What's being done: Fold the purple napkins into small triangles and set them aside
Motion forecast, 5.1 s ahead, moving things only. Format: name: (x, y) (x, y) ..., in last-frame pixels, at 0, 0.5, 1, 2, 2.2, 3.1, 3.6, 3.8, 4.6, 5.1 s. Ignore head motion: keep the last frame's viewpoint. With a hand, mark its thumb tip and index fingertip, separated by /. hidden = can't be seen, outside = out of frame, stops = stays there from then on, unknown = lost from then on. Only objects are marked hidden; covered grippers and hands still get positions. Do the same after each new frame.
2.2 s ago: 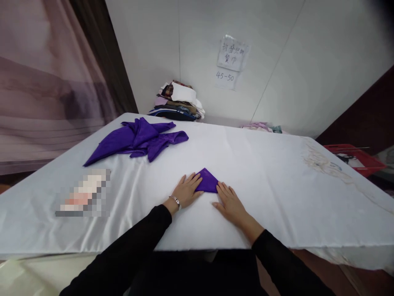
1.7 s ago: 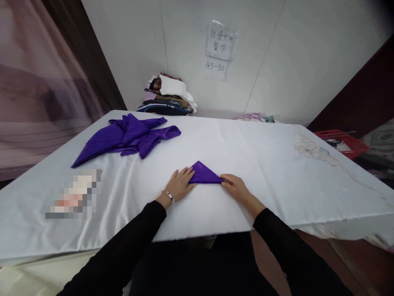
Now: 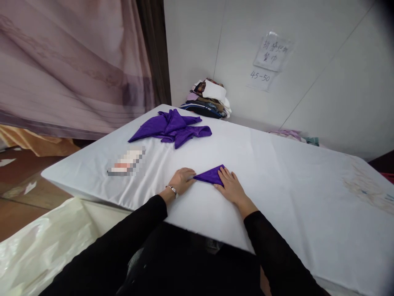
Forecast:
purple napkin folded into a triangle: (212, 176) (213, 176) (214, 175) (222, 178) (224, 179) (215, 175) (209, 175) stops
left hand: (195, 179)/(197, 175) (195, 177)/(197, 178) (201, 175)/(206, 174) (228, 186)/(223, 170) (228, 186)/(224, 170) (222, 184)/(223, 168) (201, 179)/(200, 170) (195, 174)/(196, 173) (194, 179)/(197, 176) (195, 178)/(198, 177)

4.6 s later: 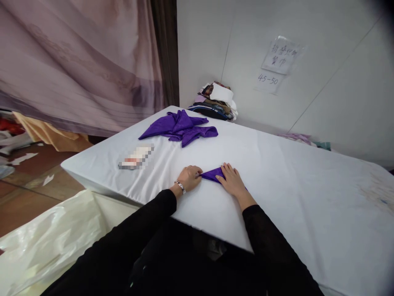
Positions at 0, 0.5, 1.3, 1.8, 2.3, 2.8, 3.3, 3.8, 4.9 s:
purple napkin folded into a triangle: (214, 174) (214, 175) (214, 175) (214, 175) (214, 175) (214, 175) (214, 175) (220, 174) (232, 179)
left hand: (200, 177)/(202, 174) (200, 176)/(203, 176) (197, 177)/(200, 178) (202, 177)/(204, 176) (197, 177)/(201, 178) (197, 177)/(200, 180) (197, 169)/(200, 168) (236, 176)/(235, 163) (237, 181)/(235, 169)

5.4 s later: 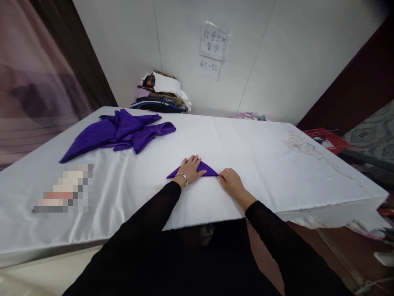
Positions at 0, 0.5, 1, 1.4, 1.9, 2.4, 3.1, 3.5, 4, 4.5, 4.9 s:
purple napkin folded into a triangle: (201, 169) (200, 169) (200, 169) (192, 170) (188, 169) (191, 170) (192, 170) (193, 170) stops
left hand: (206, 170)/(201, 159) (205, 171)/(201, 159) (206, 171)/(202, 160) (201, 175)/(203, 161) (202, 173)/(204, 160) (194, 176)/(191, 161) (202, 171)/(197, 157) (200, 170)/(194, 159) (197, 174)/(191, 162) (198, 170)/(191, 158) (199, 173)/(193, 161)
right hand: (222, 176)/(220, 178) (205, 183)/(206, 167) (213, 185)/(212, 172) (185, 173)/(188, 158) unknown

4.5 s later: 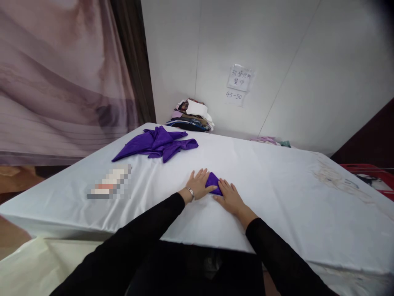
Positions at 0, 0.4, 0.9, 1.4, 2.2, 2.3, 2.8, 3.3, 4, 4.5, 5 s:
left hand: (214, 187)/(209, 174) (214, 190)/(210, 177) (208, 193)/(206, 178) (207, 193)/(205, 178) (218, 188)/(215, 176) (214, 189)/(211, 176) (198, 193)/(196, 179) (217, 188)/(214, 175) (198, 186)/(193, 175) (217, 192)/(213, 178) unknown
right hand: (214, 196)/(217, 182) (214, 197)/(217, 182) (207, 192)/(211, 176) (205, 192)/(208, 179) (210, 197)/(213, 180) (210, 197)/(214, 180) unknown

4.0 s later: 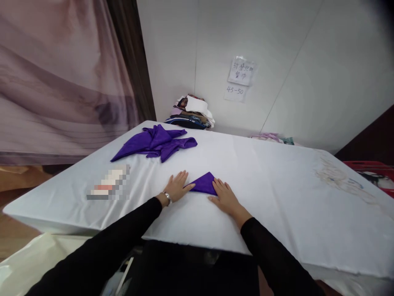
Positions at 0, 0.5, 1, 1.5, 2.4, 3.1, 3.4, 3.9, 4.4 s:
left hand: (195, 186)/(191, 175) (214, 193)/(211, 178) unknown
right hand: (209, 198)/(211, 182) (212, 199)/(213, 183) (229, 210)/(231, 193) (212, 180)/(215, 167) (211, 188)/(215, 175) (213, 188)/(215, 175) (211, 188)/(215, 175) (211, 188)/(215, 175) (211, 183)/(215, 172)

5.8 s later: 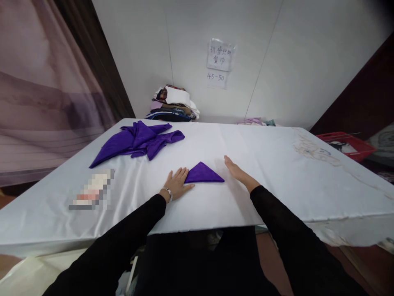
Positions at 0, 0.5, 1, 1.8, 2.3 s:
purple napkin folded into a triangle: (202, 173) (199, 174) (203, 174) (204, 172) (226, 161)
left hand: (194, 184)/(190, 170) (193, 184)/(189, 170) (195, 173)/(191, 167) (198, 173)/(196, 169) (222, 163)/(220, 161)
right hand: (224, 161)/(223, 156) (206, 180)/(209, 167) (229, 173)/(229, 167) (216, 179)/(209, 169) (243, 164)/(238, 163)

